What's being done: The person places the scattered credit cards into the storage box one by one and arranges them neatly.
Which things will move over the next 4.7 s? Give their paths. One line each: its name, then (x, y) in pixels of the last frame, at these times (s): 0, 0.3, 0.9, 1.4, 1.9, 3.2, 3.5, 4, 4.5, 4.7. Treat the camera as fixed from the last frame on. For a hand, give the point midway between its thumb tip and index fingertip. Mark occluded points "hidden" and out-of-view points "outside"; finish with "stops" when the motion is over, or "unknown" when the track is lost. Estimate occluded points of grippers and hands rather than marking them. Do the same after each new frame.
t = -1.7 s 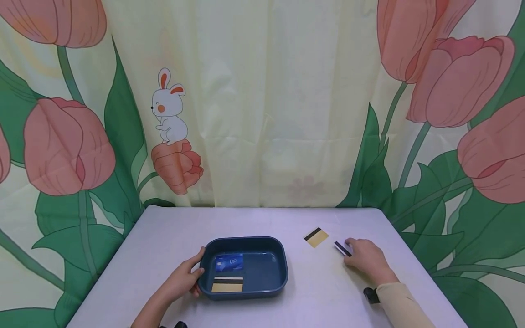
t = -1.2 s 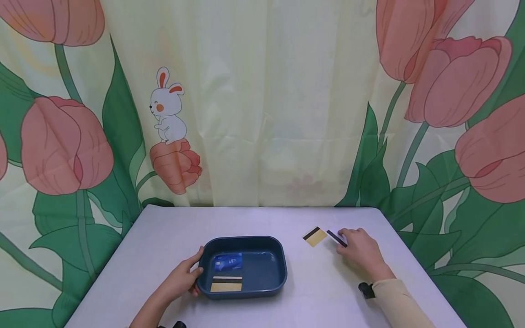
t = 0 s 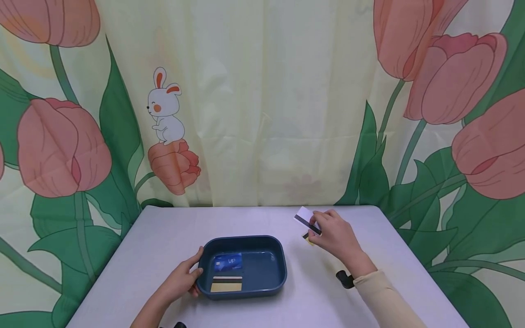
white card with black stripe: (307, 219) (303, 218) (292, 218) (286, 219) (278, 229) (260, 249) (260, 253) (258, 261) (256, 264) (257, 269)
right hand: (315, 230) (311, 230) (302, 229) (296, 230) (286, 239) (269, 259) (269, 262) (267, 271) (266, 273) (267, 277)

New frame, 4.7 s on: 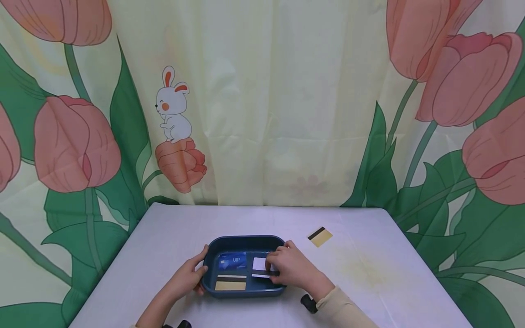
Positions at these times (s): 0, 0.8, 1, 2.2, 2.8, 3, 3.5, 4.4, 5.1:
white card with black stripe: (262, 268) (263, 280) stops
right hand: (272, 277) (270, 282) (269, 282) (277, 261) (295, 245) (296, 245) (301, 245) (321, 243) (322, 238)

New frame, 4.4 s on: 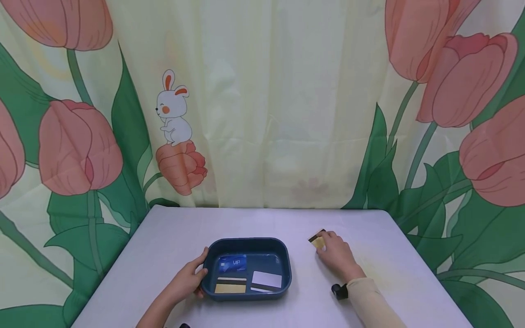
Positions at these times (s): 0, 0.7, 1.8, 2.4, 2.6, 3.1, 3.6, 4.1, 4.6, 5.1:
gold card with black stripe: (318, 240) (319, 241) (318, 244) (316, 244) (311, 236) (296, 226) (277, 231) (269, 238) (265, 246) (266, 252)
right hand: (321, 245) (323, 240) (325, 247) (328, 235) (325, 229) (311, 222) (292, 226) (282, 232) (277, 237) (274, 244)

